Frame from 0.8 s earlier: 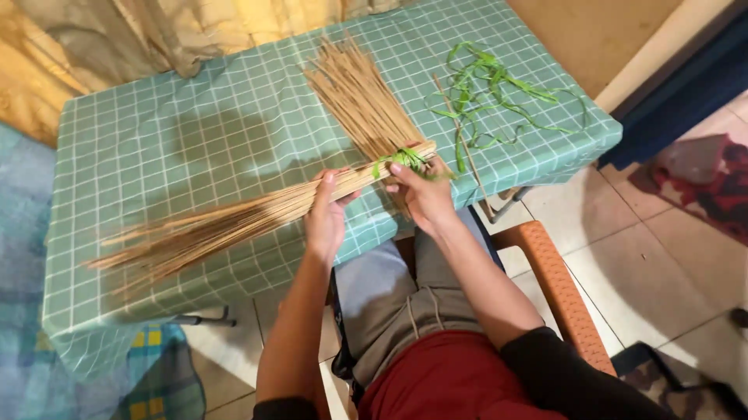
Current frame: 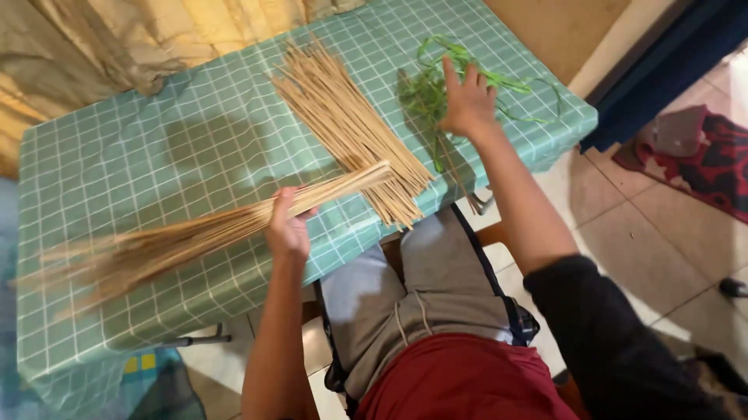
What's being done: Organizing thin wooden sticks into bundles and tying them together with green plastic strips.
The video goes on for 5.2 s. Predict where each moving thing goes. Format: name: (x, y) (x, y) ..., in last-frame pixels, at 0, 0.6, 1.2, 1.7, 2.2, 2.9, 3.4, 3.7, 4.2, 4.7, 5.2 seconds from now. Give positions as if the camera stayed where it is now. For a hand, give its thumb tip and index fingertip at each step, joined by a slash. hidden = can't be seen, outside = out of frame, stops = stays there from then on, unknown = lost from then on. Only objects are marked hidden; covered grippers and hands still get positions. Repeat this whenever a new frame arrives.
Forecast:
thick bundle of wooden sticks: (224, 228) (192, 197) (320, 93) hidden hidden hidden hidden hidden hidden hidden hidden
small bunch of thin wooden sticks: hidden hidden hidden hidden hidden (367, 73) (339, 103) (278, 193) (263, 203) (257, 206) (252, 211)
left hand: (297, 190)/(297, 190) (305, 189)/(306, 196) (313, 187)/(325, 179) (339, 171)/(340, 170) (351, 121)/(350, 133) (331, 155)/(340, 153) (319, 181)/(328, 179) (308, 172)/(331, 172) (281, 174)/(304, 184) (285, 175)/(306, 186) (313, 180)/(317, 177)
right hand: (437, 120)/(448, 60) (334, 230)/(295, 200) (379, 174)/(363, 127) (379, 138)/(395, 121) (378, 147)/(388, 161) (412, 119)/(413, 121) (386, 132)/(386, 139) (362, 173)/(354, 179) (403, 149)/(403, 137) (394, 158)/(389, 152) (398, 160)/(396, 157)

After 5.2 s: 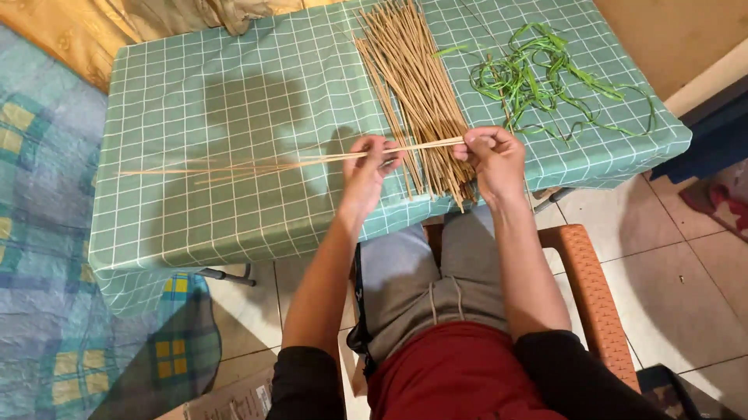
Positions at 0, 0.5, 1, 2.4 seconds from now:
small bunch of thin wooden sticks: (318, 160) (338, 106) (362, 113) (331, 108)
left hand: (383, 141)/(385, 140) (354, 136)/(382, 134) (367, 141)/(385, 145) (356, 137)/(371, 145)
right hand: (470, 138)/(470, 134) (424, 165)/(428, 167) (476, 152)/(469, 134) (395, 204)/(398, 202)

